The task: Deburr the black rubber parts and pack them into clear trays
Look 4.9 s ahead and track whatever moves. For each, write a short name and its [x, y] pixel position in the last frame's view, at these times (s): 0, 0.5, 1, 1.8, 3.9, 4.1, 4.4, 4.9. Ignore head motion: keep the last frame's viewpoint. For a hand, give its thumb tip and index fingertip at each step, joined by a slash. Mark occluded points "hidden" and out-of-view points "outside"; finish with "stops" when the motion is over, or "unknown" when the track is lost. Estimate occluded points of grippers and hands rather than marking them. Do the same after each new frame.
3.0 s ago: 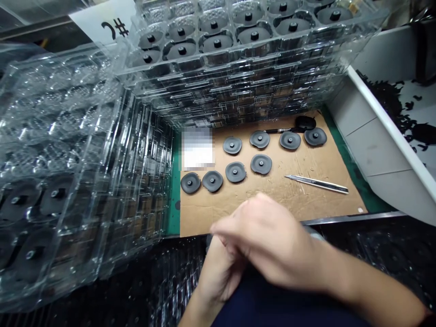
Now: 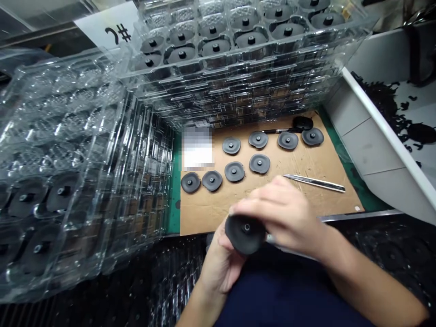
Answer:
black rubber disc: hidden [249, 231] [242, 227] [232, 222] [251, 266] [245, 250] [247, 251] [245, 271]
cream wedge-shaped sanding pad: hidden [276, 194] [253, 207] [242, 262] [234, 228] [253, 205] [271, 206] [261, 208]
right hand: [258, 218]/[240, 217] [278, 207]/[266, 196] [267, 214]/[251, 206] [263, 267]/[244, 257] [255, 242]/[235, 238] [262, 210]/[247, 208] [273, 209]/[262, 203] [246, 246]/[229, 252]

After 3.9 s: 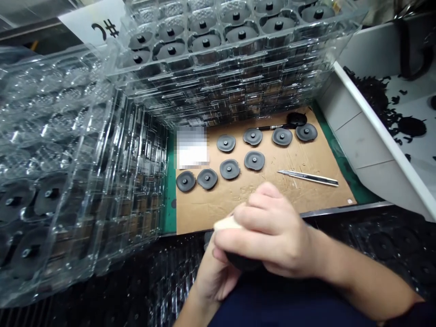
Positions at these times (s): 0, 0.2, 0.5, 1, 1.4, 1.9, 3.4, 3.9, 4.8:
black rubber disc: [243, 261] [240, 245] [243, 244] [240, 261] [234, 248] [241, 233] outside outside outside
black rubber disc: hidden hidden hidden hidden hidden hidden outside outside [332, 173]
cream wedge-shaped sanding pad: [226, 223] [247, 201] [266, 201] [256, 204] [250, 206] [252, 200] stops
left hand: [229, 245]/[241, 211] [218, 245]/[242, 215] [220, 249]/[245, 216] [226, 243]/[242, 223] [204, 253]/[234, 221] [248, 257]/[199, 216] outside outside outside
right hand: [246, 236]/[227, 233] [255, 205]/[240, 204] [267, 205]/[257, 199] [238, 241]/[222, 248] [257, 202]/[247, 198] [263, 222]/[253, 220] unknown

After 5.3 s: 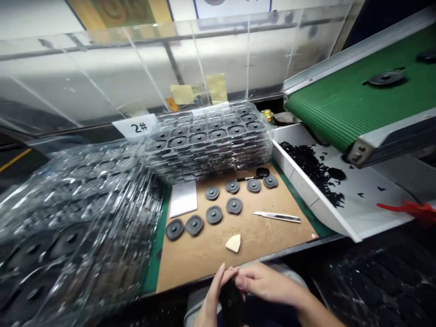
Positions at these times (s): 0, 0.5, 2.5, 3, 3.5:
black rubber disc: [232, 302] [203, 286] [212, 254] [214, 260] [216, 266]
cream wedge-shaped sanding pad: [234, 243] [234, 243] [195, 253] [207, 236] [205, 231]
left hand: [244, 322]/[221, 266] [203, 307]/[186, 273] [213, 259]/[211, 239] unknown
right hand: [239, 279]/[237, 298] [208, 291]/[211, 313] [210, 260]/[198, 252] [213, 240]/[204, 242] [214, 232]/[203, 234]

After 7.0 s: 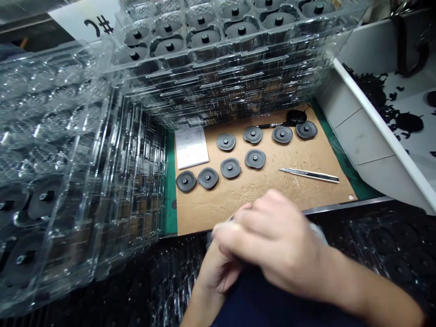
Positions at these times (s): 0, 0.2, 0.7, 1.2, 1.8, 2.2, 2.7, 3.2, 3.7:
black rubber disc: hidden [239, 228] [239, 226] [231, 229] [224, 234] [242, 229] [236, 220] [229, 212] [229, 211]
cream wedge-shaped sanding pad: [219, 226] [235, 204] [267, 193] [227, 246] [261, 200] [267, 195] stops
silver utility knife: [310, 174] [310, 174] [310, 174] [310, 174] [310, 174] [310, 174] [301, 178] [283, 214] [277, 213]
left hand: [242, 228]/[248, 208] [228, 238]/[239, 204] [232, 236]/[235, 199] [238, 240]/[232, 200] [197, 245]/[221, 208] [253, 245]/[208, 213] [251, 234]/[204, 200] [249, 221]/[196, 205] [250, 219]/[201, 204]
right hand: [242, 232]/[224, 230] [253, 209]/[236, 210] [266, 206]/[254, 190] [250, 258]/[227, 244] [268, 200]/[260, 193] [280, 205]/[269, 199] [297, 179]/[296, 175] [284, 220]/[274, 208] [280, 221]/[270, 208]

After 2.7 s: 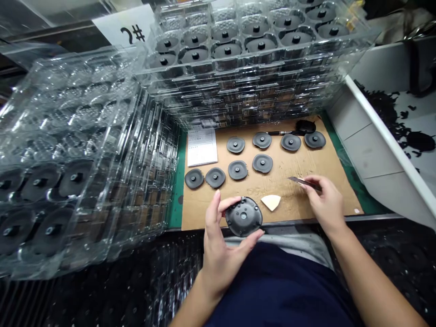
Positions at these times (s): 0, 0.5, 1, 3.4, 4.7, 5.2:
black rubber disc: [243, 216] [238, 207] [238, 207] outside hidden hidden
black rubber disc: hidden hidden hidden outside [363, 130] [256, 224]
silver utility knife: [308, 184] [290, 214] [284, 214] [317, 192] stops
left hand: [256, 232]/[216, 194] [255, 219]/[211, 195] [255, 218]/[215, 195] unknown
right hand: [303, 186]/[303, 181] [289, 221]/[281, 208] [286, 222]/[277, 208] outside [400, 137]/[416, 51] [256, 248]/[257, 203]

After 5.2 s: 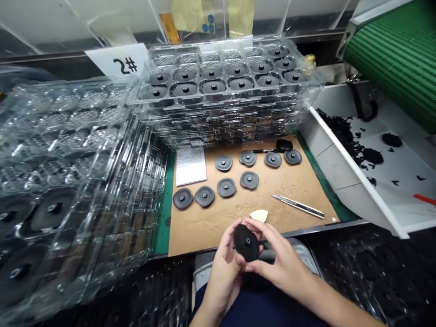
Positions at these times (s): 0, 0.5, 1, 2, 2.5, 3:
black rubber disc: [246, 243] [229, 233] [237, 223] [237, 248] [239, 245] [240, 243]
cream wedge-shaped sanding pad: [260, 215] [259, 215] [256, 223] [243, 260] [242, 229] [242, 206]
left hand: [242, 254]/[238, 221] [217, 241]/[219, 219] [231, 237]/[231, 214] [242, 257]/[237, 222] unknown
right hand: [246, 268]/[246, 221] [259, 222]/[253, 210] [243, 234]/[231, 228] [253, 261]/[238, 257] [245, 239]/[229, 240] [250, 211]/[239, 201]

